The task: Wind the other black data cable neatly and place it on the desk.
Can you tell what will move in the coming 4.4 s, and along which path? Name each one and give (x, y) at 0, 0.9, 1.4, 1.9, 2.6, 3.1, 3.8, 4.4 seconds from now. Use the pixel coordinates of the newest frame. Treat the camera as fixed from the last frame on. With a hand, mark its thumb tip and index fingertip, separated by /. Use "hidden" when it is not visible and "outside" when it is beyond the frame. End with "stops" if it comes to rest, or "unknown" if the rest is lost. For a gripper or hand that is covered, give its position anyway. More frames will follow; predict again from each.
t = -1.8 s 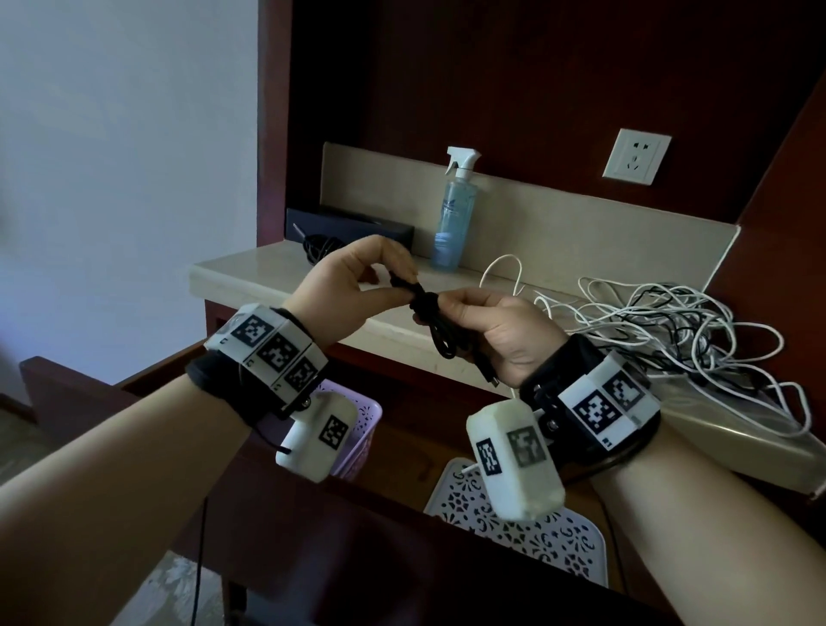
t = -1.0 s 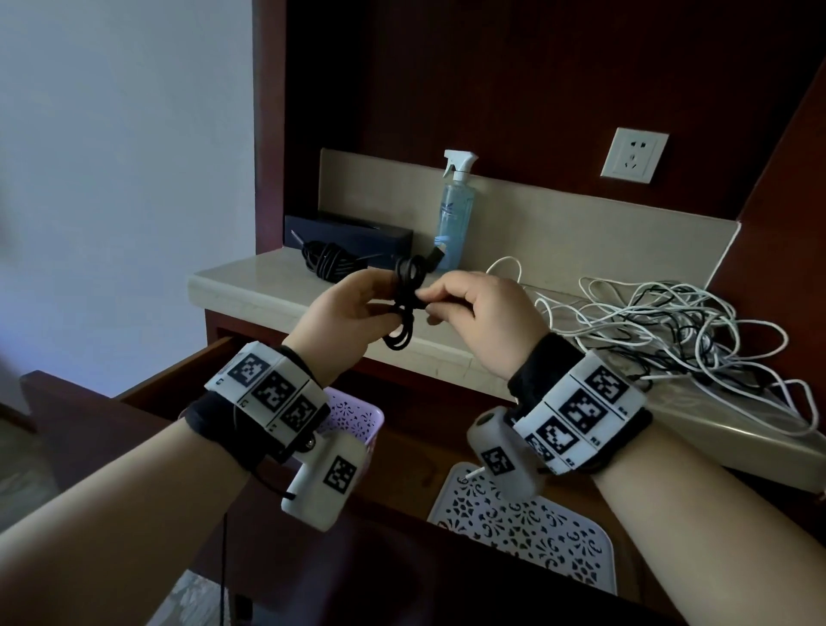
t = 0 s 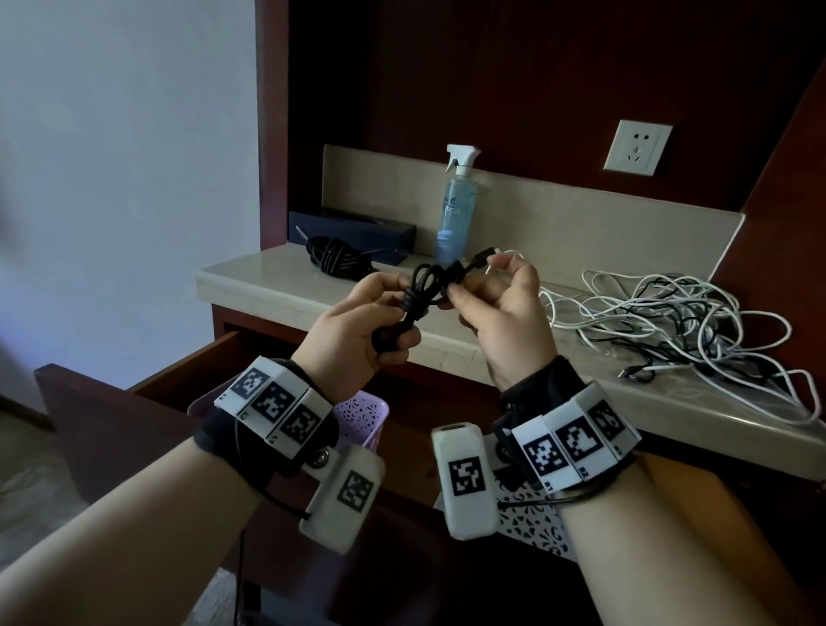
black data cable: (419, 294) (424, 294) (429, 312) (438, 334) (416, 336) (410, 321) (411, 335) (425, 338)
left hand: (400, 315)/(412, 291) (411, 305)/(414, 276) (438, 322)/(441, 280) (440, 345)/(448, 327) (426, 349)/(412, 322) (395, 336)/(382, 331) (432, 360)/(406, 336) (431, 359)/(420, 335)
right hand: (446, 284)/(482, 264) (462, 296)/(446, 291) (459, 321)/(441, 340) (471, 321)/(461, 341) (444, 325)/(439, 332) (432, 330)/(435, 339) (425, 335)/(440, 346) (453, 338)/(429, 305)

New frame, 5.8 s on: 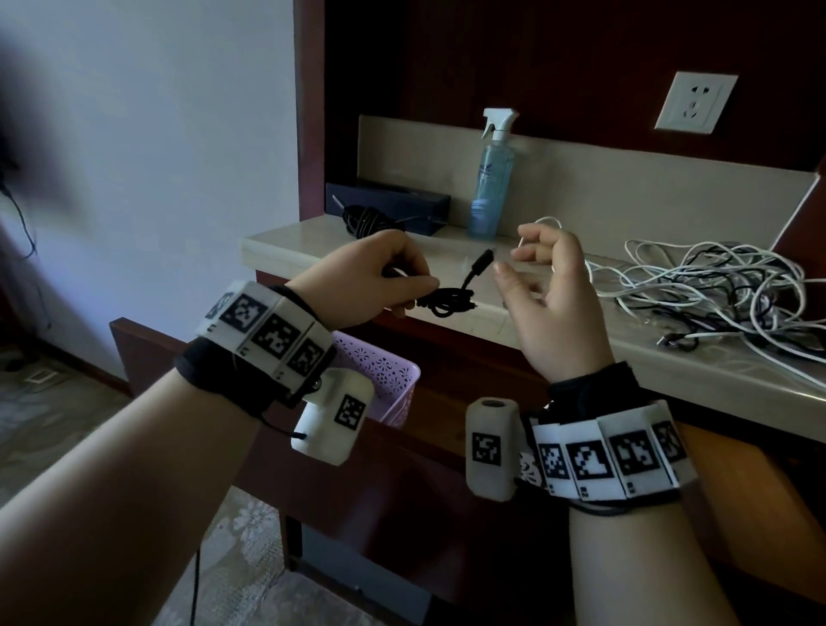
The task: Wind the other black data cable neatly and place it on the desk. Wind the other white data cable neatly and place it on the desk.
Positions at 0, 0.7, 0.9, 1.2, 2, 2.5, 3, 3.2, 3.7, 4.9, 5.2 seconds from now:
black data cable: (443, 297) (413, 271) (408, 264) (382, 234) (357, 240) (366, 238) stops
white data cable: hidden hidden hidden (550, 401) (550, 401) (550, 401) (550, 401) (545, 324) (567, 174) (556, 252) (620, 275)
left hand: (437, 283)/(428, 279) (396, 248)/(409, 253) (402, 241)/(401, 248) (372, 204)/(375, 222) (348, 231)/(349, 235) (408, 212)/(404, 217) (532, 301)/(514, 307) (546, 307)/(526, 311) (501, 184)/(494, 205) (505, 226)/(520, 242) (574, 262)/(583, 232)
right hand: (493, 263)/(510, 232) (443, 255)/(437, 250) (444, 249)/(426, 234) (399, 248)/(405, 237) (375, 244)/(387, 236) (476, 254)/(472, 259) (564, 309)/(552, 294) (568, 306)/(560, 305) (636, 190)/(641, 209) (622, 355)/(611, 346) (658, 405)/(639, 395)

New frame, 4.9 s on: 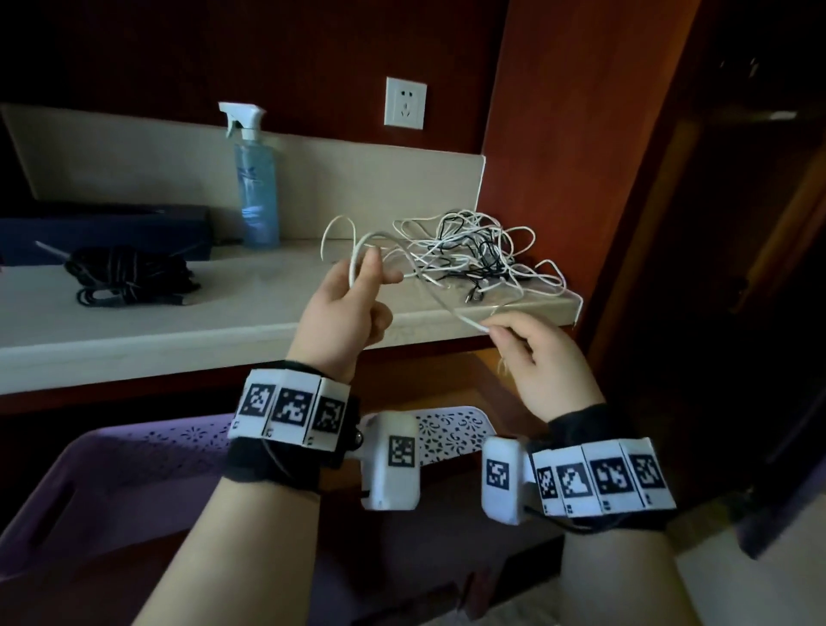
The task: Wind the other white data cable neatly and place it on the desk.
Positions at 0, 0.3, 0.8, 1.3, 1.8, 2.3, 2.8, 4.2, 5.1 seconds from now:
white data cable: (407, 258) (458, 265) (479, 190) (487, 186) (417, 158) (446, 147) (461, 157) (413, 179) (307, 222)
left hand: (373, 249)/(389, 260) (442, 267)/(430, 238) (508, 182)/(517, 208) (496, 202)/(492, 220) (418, 168)/(425, 180) (434, 172)/(439, 181) (458, 199)/(458, 201) (406, 191)/(408, 199) (321, 169)/(319, 201)
right hand: (493, 327)/(479, 323) (520, 351)/(510, 350) (544, 271)/(548, 292) (515, 203)/(512, 206) (512, 178)/(507, 204) (497, 103)/(488, 136) (502, 104)/(490, 121) (524, 206)/(516, 208) (373, 243)/(381, 272)

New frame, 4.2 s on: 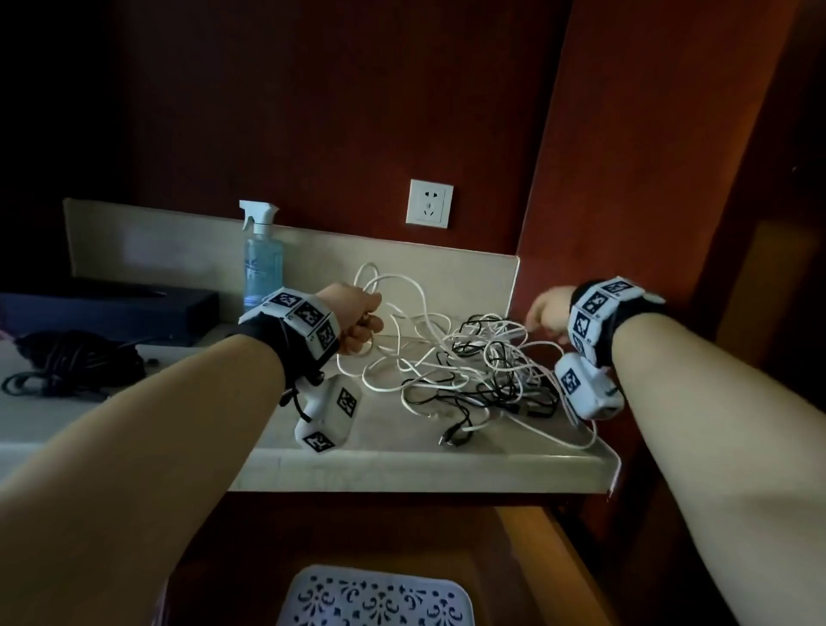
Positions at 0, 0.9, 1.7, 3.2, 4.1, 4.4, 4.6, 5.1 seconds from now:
white data cable: (385, 287) (165, 346) (104, 490) (106, 489) (9, 466) (13, 463) (42, 469) outside
left hand: (379, 299)/(371, 309) (210, 282)/(196, 319) (104, 379)/(179, 384) (113, 497)/(155, 470) outside/(69, 415) outside/(68, 388) outside/(92, 417) outside
right hand: (536, 325)/(529, 326) (235, 382)/(247, 421) (150, 485)/(146, 467) (226, 442)/(193, 436) (170, 432)/(152, 403) (160, 482)/(142, 459) (165, 508)/(149, 493) (247, 499)/(228, 493)

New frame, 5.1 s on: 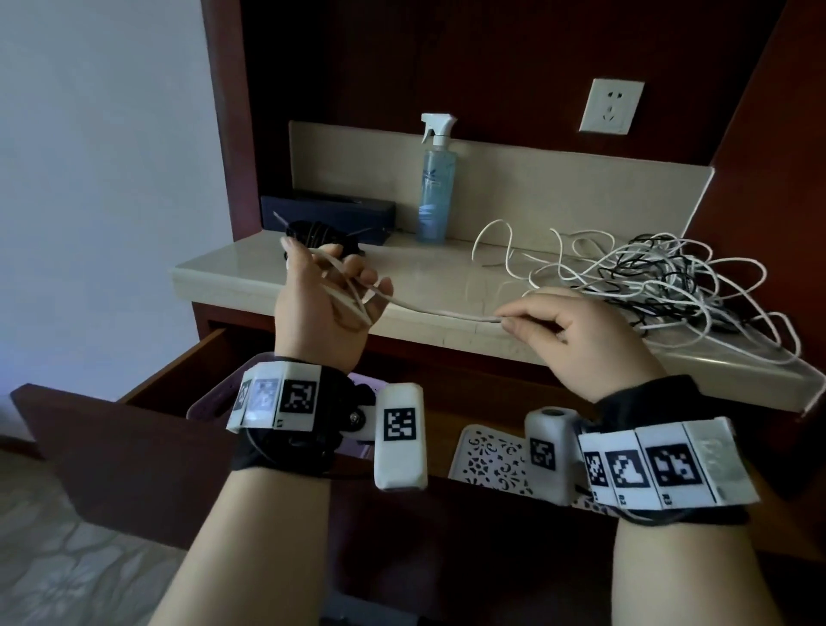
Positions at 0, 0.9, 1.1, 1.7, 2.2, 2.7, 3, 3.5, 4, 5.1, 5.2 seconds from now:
white data cable: (351, 287) (459, 349) (442, 331) (365, 307) (356, 307) (341, 287) (348, 282) (279, 274) (328, 309) (376, 316) (368, 306)
left hand: (287, 233)/(340, 252) (462, 268)/(502, 336) (469, 365)/(477, 346) (371, 331)/(404, 308) (366, 258)/(402, 277) (311, 232)/(371, 249) (310, 221)/(374, 248) (214, 213)/(287, 240) (310, 232)/(368, 277) (387, 315)/(418, 320) (380, 285)/(408, 290)
right hand: (500, 321)/(483, 318) (463, 312)/(495, 304) (454, 290)/(474, 284) (435, 267)/(419, 247) (421, 282)/(416, 277) (429, 291)/(425, 308) (404, 301)/(396, 314) (425, 296)/(445, 321) (383, 296)/(380, 303) (386, 245)/(388, 245) (416, 249)/(400, 244)

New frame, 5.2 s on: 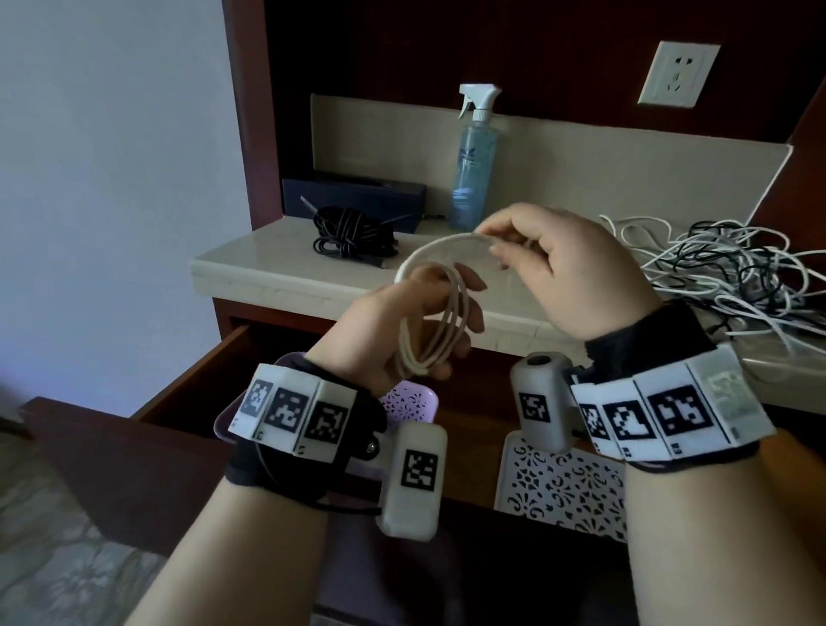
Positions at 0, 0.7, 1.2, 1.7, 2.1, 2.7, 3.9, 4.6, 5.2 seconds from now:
white data cable: (434, 314) (406, 282) (355, 274) (455, 306) (488, 319) (500, 337) (456, 296) (457, 288) (486, 307)
left hand: (455, 290)/(484, 294) (362, 213)/(434, 242) (286, 202)/(354, 224) (515, 259)/(506, 281) (502, 363)/(536, 334) (550, 376)/(551, 334) (465, 240)/(511, 252) (491, 228)/(520, 222) (519, 335)/(553, 299)
right hand: (492, 245)/(471, 238) (494, 314)/(477, 309) (547, 327)/(519, 316) (534, 305)/(530, 301) (545, 283)/(549, 277) (622, 220)/(601, 226) (540, 288)/(536, 317) (548, 296)/(548, 331) (619, 249)/(605, 227)

